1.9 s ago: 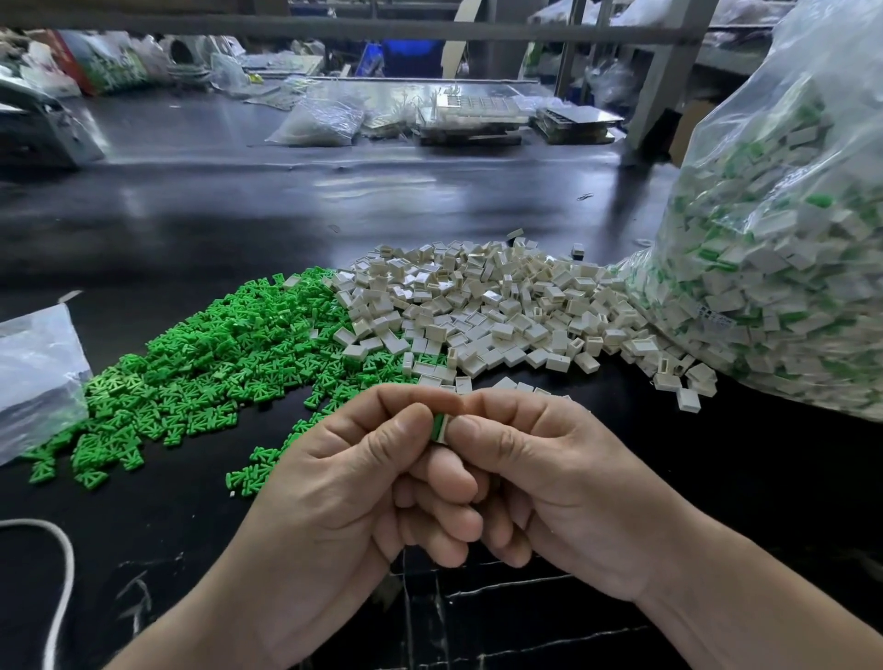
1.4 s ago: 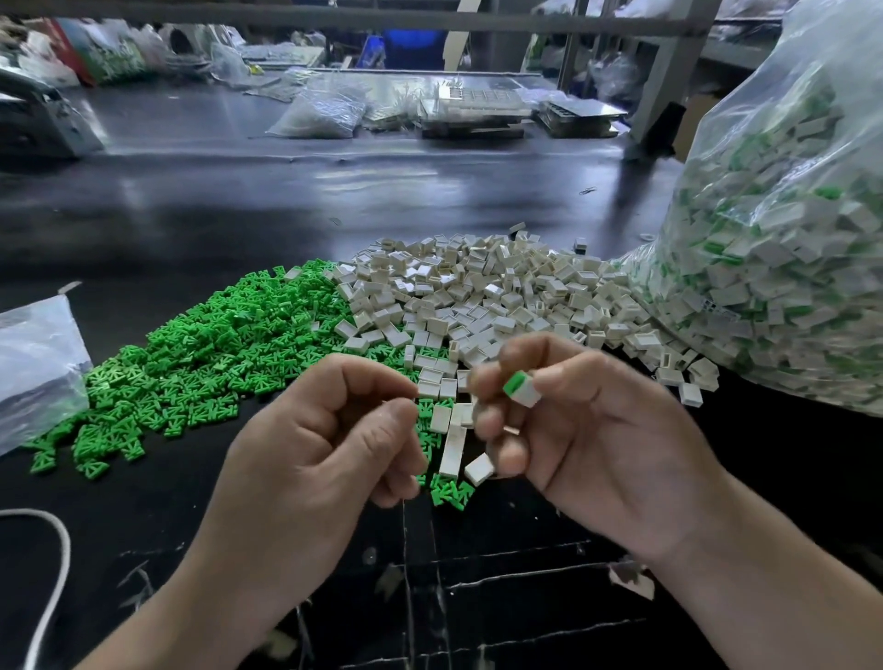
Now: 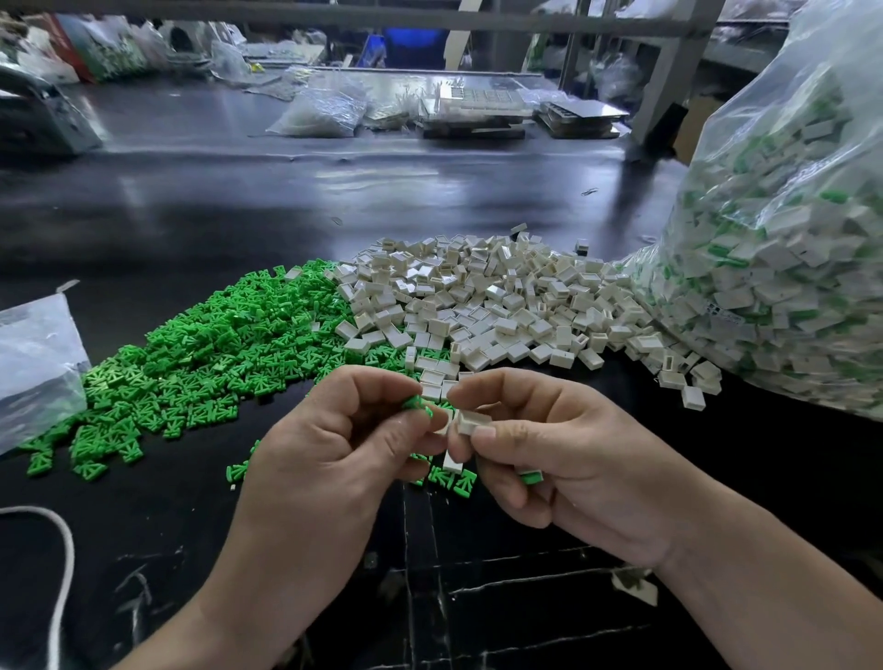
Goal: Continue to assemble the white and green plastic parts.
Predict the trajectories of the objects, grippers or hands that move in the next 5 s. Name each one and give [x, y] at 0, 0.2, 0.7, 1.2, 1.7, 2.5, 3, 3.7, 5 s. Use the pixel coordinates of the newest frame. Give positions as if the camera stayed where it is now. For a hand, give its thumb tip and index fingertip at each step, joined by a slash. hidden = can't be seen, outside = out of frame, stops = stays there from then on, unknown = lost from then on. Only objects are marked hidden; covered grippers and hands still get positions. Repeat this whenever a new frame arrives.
white plastic housing: [527, 468] [537, 468] [523, 473] hidden hidden [487, 520] [526, 492] hidden [537, 458]
green plastic insert: [533, 478] [548, 485] [528, 483] hidden hidden hidden [541, 512] hidden [547, 473]
white plastic housing: [472, 423] [468, 423] [458, 423] [444, 446] [413, 494] [419, 462] [469, 441] hidden [517, 433]
green plastic insert: [418, 406] [424, 408] [440, 413] [422, 451] [401, 494] [409, 464] [456, 437] hidden [504, 443]
white plastic housing: hidden hidden hidden hidden hidden hidden hidden [505, 387] [478, 411]
left hand: [430, 425]/[428, 394] [426, 416]/[427, 404] [428, 418]/[437, 418] [440, 442]/[441, 460] [349, 344]/[452, 394] [425, 377]/[457, 393] [459, 454]/[455, 427] [469, 500]/[434, 460] [430, 421]/[433, 403]
right hand: [469, 439]/[445, 404] [472, 416]/[453, 410] [456, 436]/[449, 436] [442, 444]/[444, 472] [405, 489]/[416, 516] [411, 452]/[423, 478] [464, 433]/[471, 457] [506, 382]/[511, 396] [481, 411]/[470, 413]

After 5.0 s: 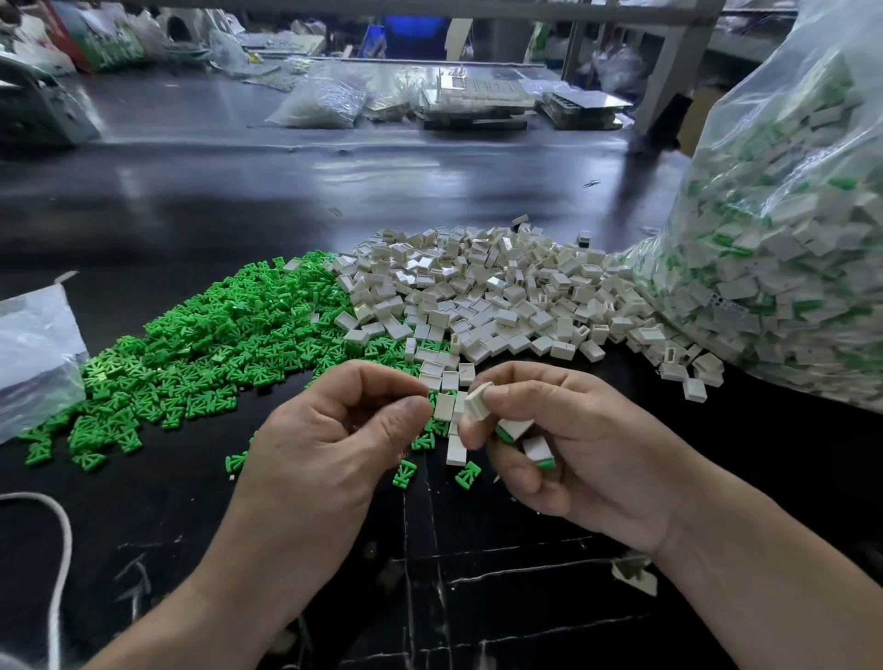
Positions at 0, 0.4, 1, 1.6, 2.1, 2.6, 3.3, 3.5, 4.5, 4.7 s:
white plastic housing: [537, 449] [519, 458] hidden hidden hidden hidden hidden hidden hidden hidden
green plastic insert: [546, 464] [526, 475] hidden hidden hidden hidden hidden hidden hidden hidden
white plastic housing: [477, 402] [464, 406] [453, 407] [447, 416] hidden hidden hidden hidden hidden hidden
white plastic housing: [457, 450] [457, 450] [457, 450] [457, 450] [457, 450] [457, 450] [457, 450] [460, 447] [470, 419] [530, 378]
left hand: [429, 411]/[432, 394] [427, 412]/[436, 410] [423, 410]/[429, 413] [438, 405]/[471, 394] [454, 420]/[470, 398] [457, 390]/[481, 377] [463, 472]/[450, 449] [446, 476]/[439, 456] [472, 438]/[472, 397] [486, 491]/[484, 469]
right hand: [480, 402]/[469, 403] [465, 411]/[460, 411] [450, 408]/[445, 433] [453, 404]/[412, 412] [450, 407]/[407, 428] [457, 389]/[427, 418] [450, 449]/[460, 429] [430, 447]/[463, 428] [472, 406]/[455, 410] [516, 368]/[504, 367]

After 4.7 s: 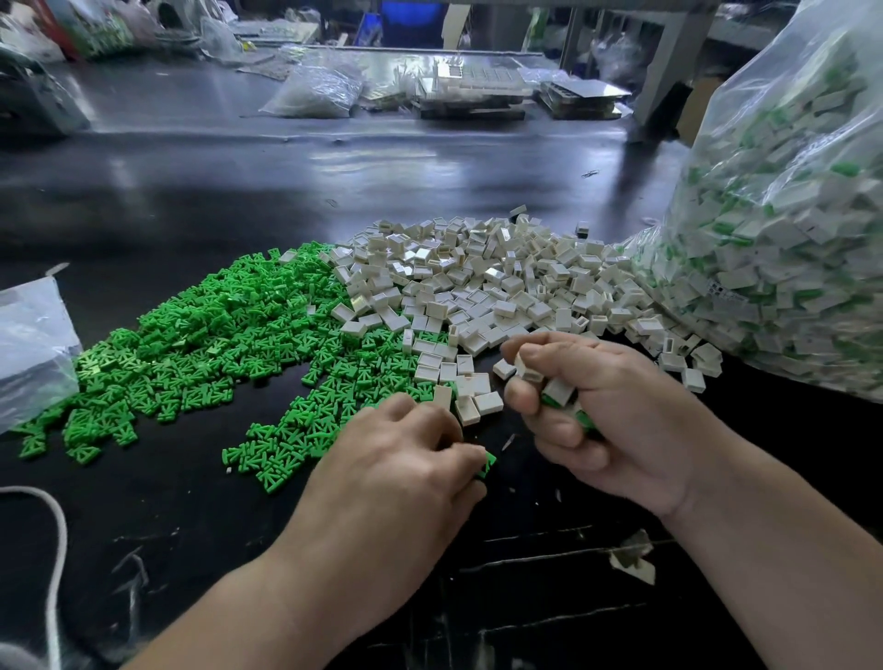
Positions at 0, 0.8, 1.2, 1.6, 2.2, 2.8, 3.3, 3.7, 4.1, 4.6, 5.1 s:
white plastic housing: [528, 367] [454, 387] [455, 395] [446, 402] [448, 410] [450, 400] [452, 390] [548, 398] hidden hidden hidden
green plastic insert: [487, 461] [434, 392] [436, 399] [434, 399] [435, 410] [436, 399] [436, 391] [543, 414] hidden hidden hidden
white plastic housing: hidden hidden hidden hidden hidden hidden hidden [443, 398] [466, 392] [446, 389] [472, 384]
left hand: [484, 482]/[482, 460] [437, 379]/[435, 411] [428, 411]/[436, 421] [445, 390]/[454, 383] [445, 405]/[477, 390] [455, 411]/[464, 388] [432, 384]/[455, 372] [449, 441]/[438, 370] [444, 452]/[457, 408] [452, 422]/[449, 368] [441, 482]/[414, 437]
right hand: [515, 359]/[502, 357] [461, 391]/[445, 408] [451, 397]/[436, 404] [460, 391]/[443, 429] [458, 405]/[422, 426] [455, 397]/[414, 415] [459, 386]/[442, 424] [496, 354]/[508, 374] [457, 422]/[458, 367] [443, 397]/[436, 405] [466, 384]/[456, 380]

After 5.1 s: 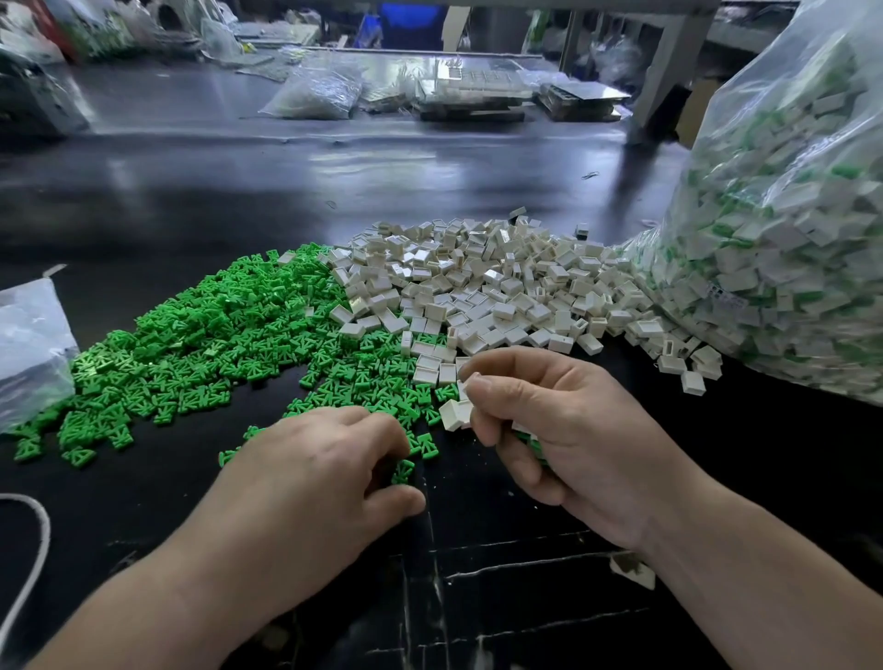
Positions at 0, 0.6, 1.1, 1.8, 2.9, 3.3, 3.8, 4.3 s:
white plastic housing: [470, 387] [470, 399] [459, 393] [442, 399] [444, 409] [468, 398] [498, 385] hidden
green plastic insert: [403, 471] [403, 440] [404, 413] [430, 395] hidden hidden [481, 382] hidden
left hand: [439, 486]/[412, 440] [426, 485]/[410, 468] [406, 414]/[417, 413] [415, 394]/[426, 394] [447, 402]/[473, 380] [454, 411]/[462, 395] [428, 386]/[450, 378] [449, 455]/[441, 396]
right hand: [465, 387]/[455, 383] [474, 411]/[453, 393] [464, 406]/[451, 403] [450, 400]/[433, 409] [448, 403]/[417, 423] [443, 403]/[415, 425] [489, 382]/[493, 412] [460, 412]/[453, 388]

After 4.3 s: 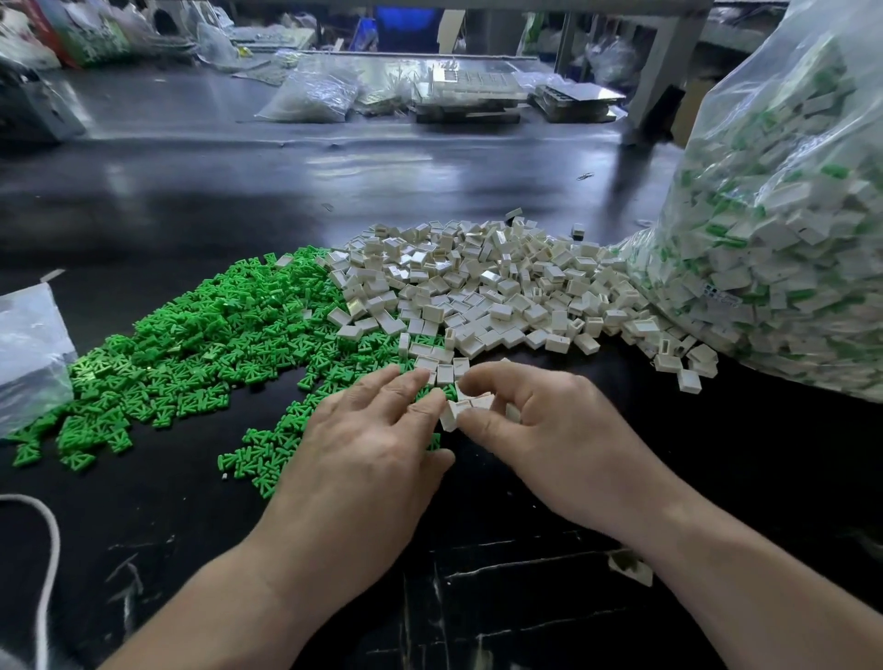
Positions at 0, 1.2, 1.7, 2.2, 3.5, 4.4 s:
white plastic housing: [466, 392] [454, 417] [454, 411] [448, 413] [443, 424] hidden
left hand: [447, 456]/[439, 397] [426, 400]/[430, 393] [430, 423]/[444, 403] [441, 433]/[446, 409] [448, 455]/[462, 412] [463, 426]/[464, 399]
right hand: [457, 412]/[451, 389] [463, 407]/[456, 436] [450, 415]/[441, 409] [444, 407]/[440, 431] [444, 415]/[415, 437] [442, 403]/[421, 427]

